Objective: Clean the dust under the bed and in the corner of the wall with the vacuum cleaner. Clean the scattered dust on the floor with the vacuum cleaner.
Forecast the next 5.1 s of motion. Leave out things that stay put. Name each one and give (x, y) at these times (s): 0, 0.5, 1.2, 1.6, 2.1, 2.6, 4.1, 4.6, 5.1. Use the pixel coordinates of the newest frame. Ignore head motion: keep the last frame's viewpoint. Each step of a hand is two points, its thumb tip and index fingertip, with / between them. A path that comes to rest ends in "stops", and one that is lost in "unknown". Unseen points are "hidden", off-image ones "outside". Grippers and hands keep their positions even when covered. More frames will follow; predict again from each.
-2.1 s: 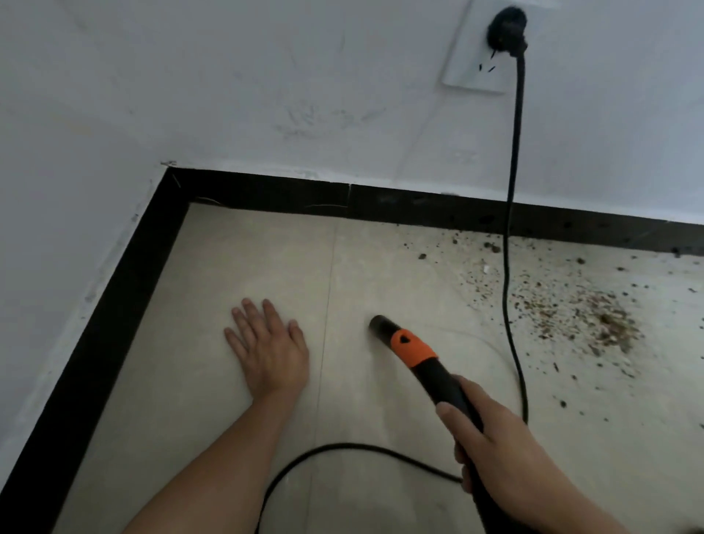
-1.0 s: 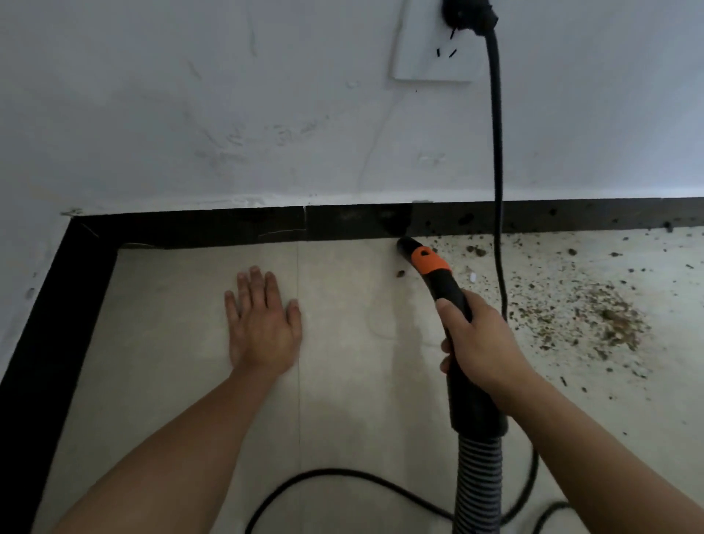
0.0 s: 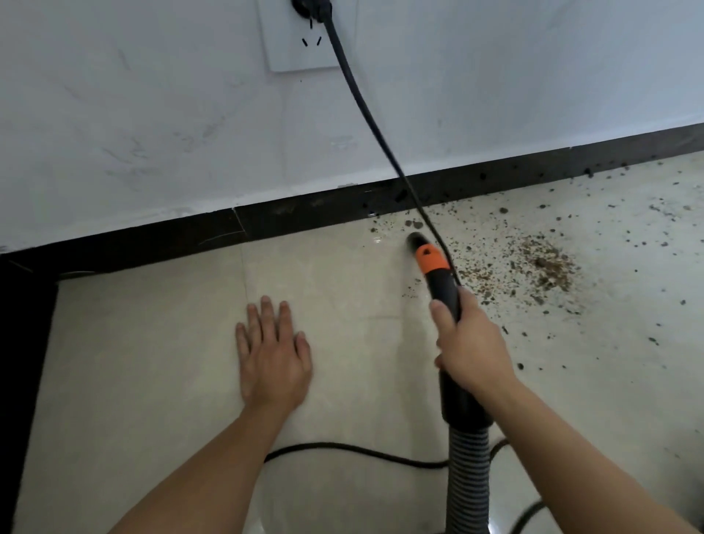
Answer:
black and orange vacuum hose nozzle: (443, 288) (427, 248) (376, 301) (406, 359) (479, 346) (244, 383) outside (634, 500) outside
black power cord: (451, 262) (451, 262) (451, 262) (451, 262) (451, 262) (451, 262) (451, 262) (451, 262) (387, 390)
left hand: (300, 332)/(280, 302) (300, 332)/(280, 306) (300, 330)/(280, 302) (298, 330)/(278, 301) (272, 385)/(254, 356) (183, 435)/(153, 415) (246, 396)/(234, 380) (419, 403)/(366, 329) (363, 417)/(370, 405)
right hand: (434, 298)/(445, 289) (421, 256)/(421, 263) (372, 310)/(372, 298) (399, 376)/(399, 353) (468, 358)/(466, 354) (231, 402)/(243, 368) outside outside/(618, 496) outside/(581, 533)

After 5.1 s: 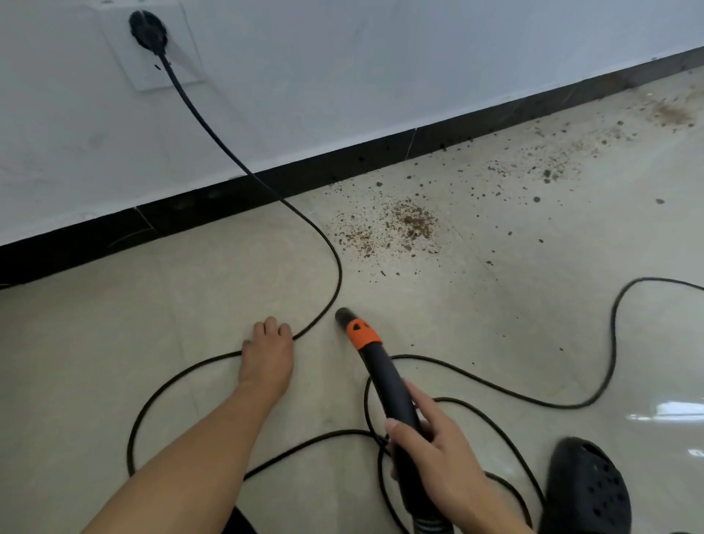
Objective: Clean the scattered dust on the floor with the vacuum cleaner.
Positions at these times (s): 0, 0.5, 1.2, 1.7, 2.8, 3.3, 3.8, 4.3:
black and orange vacuum hose nozzle: (387, 383) (364, 339) (316, 455) (427, 431) (451, 492) (593, 422) (520, 420) (519, 394)
black power cord: (295, 337) (245, 339) (244, 353) (265, 352) stops
left hand: (272, 357)/(278, 348) (223, 363)/(221, 348) (218, 368)/(224, 352) (227, 367)/(230, 352) (344, 362)/(327, 317) (359, 363)/(336, 321) (354, 395)/(334, 323) (384, 406)/(336, 319)
right hand: (387, 420)/(396, 373) (355, 372)/(369, 336) (310, 530)/(322, 448) (397, 476)/(421, 447) outside/(445, 523) (576, 434)/(576, 435) (492, 451)/(499, 453) (494, 422)/(501, 419)

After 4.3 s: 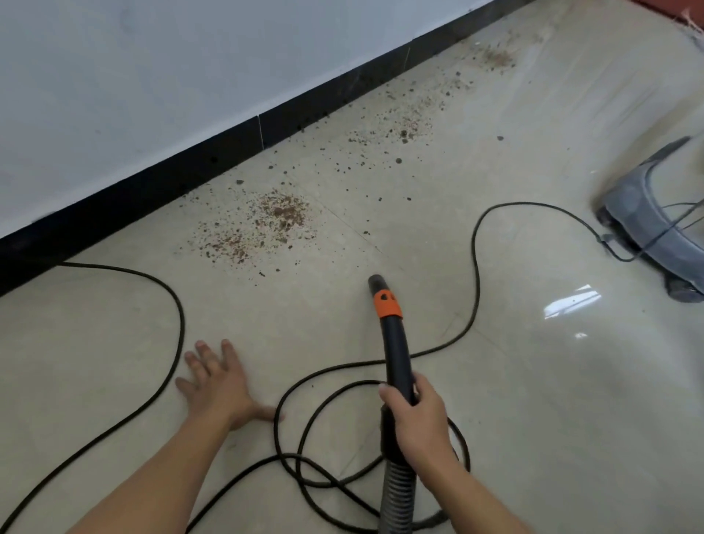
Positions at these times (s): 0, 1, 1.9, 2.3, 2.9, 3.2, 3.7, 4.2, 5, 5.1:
black and orange vacuum hose nozzle: (397, 352) (360, 355) (390, 261) (408, 261) (394, 319) (398, 301) (318, 279) (315, 259) (307, 227) (293, 231)
left hand: (287, 407)/(217, 338) (259, 358)/(218, 342) stops
right hand: (380, 387)/(388, 381) (349, 401)/(354, 381) (382, 275)/(384, 268) (403, 269)/(401, 276) (395, 342)/(388, 334) (396, 321)/(392, 319) (315, 295)/(316, 296) (308, 274)/(311, 270) (299, 241)/(303, 235) (291, 246)/(294, 240)

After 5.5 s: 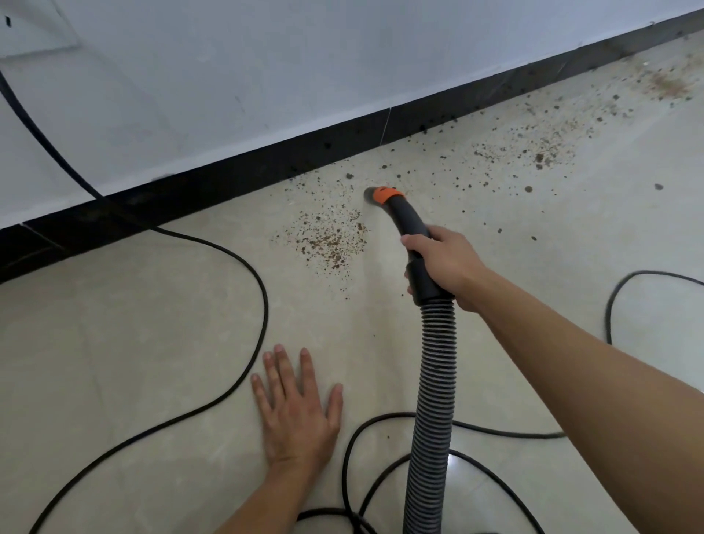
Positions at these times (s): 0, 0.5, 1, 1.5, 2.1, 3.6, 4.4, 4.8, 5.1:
black and orange vacuum hose nozzle: (410, 224) (454, 298) (497, 373) (418, 414) (396, 332) (380, 318) (351, 267) (316, 275) (375, 274)
left hand: (334, 388)/(298, 355) (331, 384)/(295, 356) (331, 383)/(297, 353) (317, 384)/(294, 353) (316, 385)/(295, 354) (316, 386)/(296, 355) (313, 382)/(295, 353) (310, 383)/(291, 353) (308, 385)/(291, 357)
right hand: (404, 238)/(406, 244) (458, 321)/(451, 310) (497, 406)/(488, 380) (422, 469)/(418, 412) (393, 360)/(393, 331) (376, 344)/(371, 317) (349, 287)/(348, 266) (311, 293)/(308, 278) (369, 295)/(365, 277)

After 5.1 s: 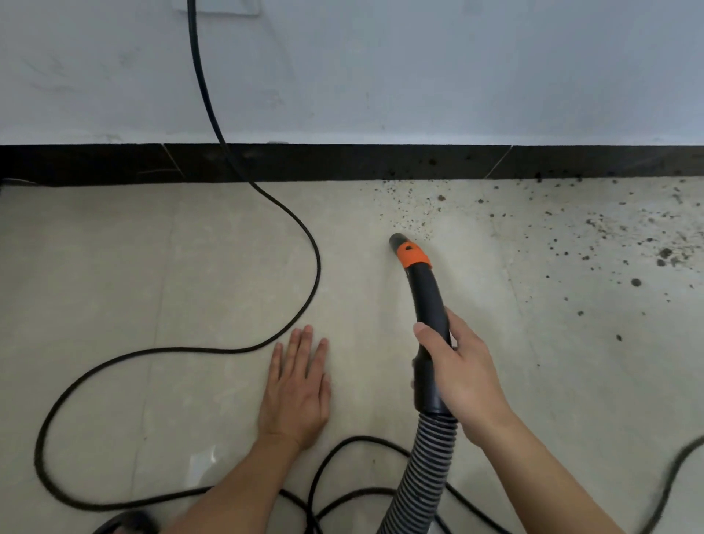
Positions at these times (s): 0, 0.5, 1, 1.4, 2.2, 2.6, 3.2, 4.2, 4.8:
black and orange vacuum hose nozzle: (429, 304) (469, 290) (483, 253) (478, 222) (421, 216) (467, 238) (484, 252) (413, 231) (484, 251)
left hand: (324, 376)/(320, 343) (331, 372)/(323, 342) (364, 303)/(353, 274) (362, 303)/(350, 277) stops
right hand: (415, 322)/(418, 303) (452, 305)/(449, 301) (469, 262)/(470, 259) (466, 233)/(464, 230) (412, 228)/(412, 222) (458, 252)/(454, 246) (475, 267)/(469, 260) (404, 244)/(401, 234) (467, 262)/(471, 255)

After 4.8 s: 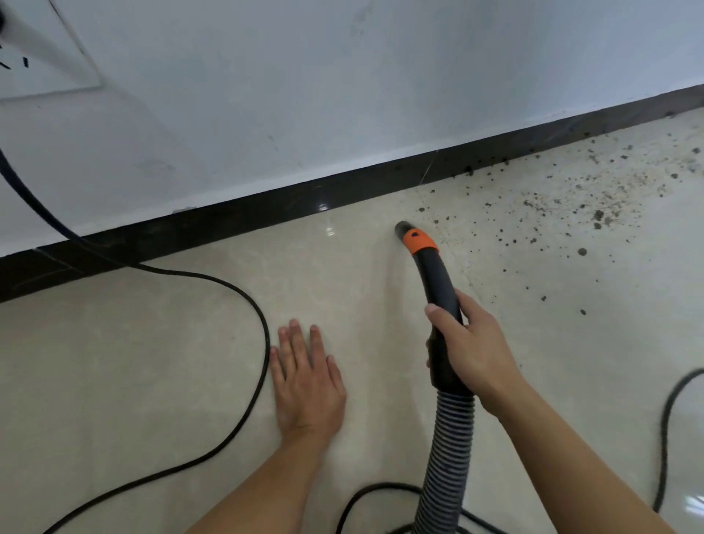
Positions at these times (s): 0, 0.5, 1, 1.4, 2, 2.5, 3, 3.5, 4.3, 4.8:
black and orange vacuum hose nozzle: (439, 286) (563, 412) (521, 360) (514, 312) (477, 244) (456, 236) (480, 212) (556, 352) (637, 394) (678, 513)
left hand: (327, 359)/(308, 334) (349, 347)/(336, 313) (404, 302)/(388, 268) (404, 300)/(387, 269) (402, 300)/(386, 270) (402, 299)/(385, 270) (402, 300)/(384, 271) (402, 296)/(384, 267) (399, 303)/(386, 274) (394, 304)/(383, 276)
right hand: (424, 304)/(426, 291) (550, 442)/(545, 434) (510, 378)/(510, 357) (508, 331)/(507, 315) (469, 258)/(468, 254) (450, 247)/(446, 240) (472, 220)/(468, 223) (539, 379)/(548, 354) (611, 413)/(652, 395) (633, 520)/(703, 525)

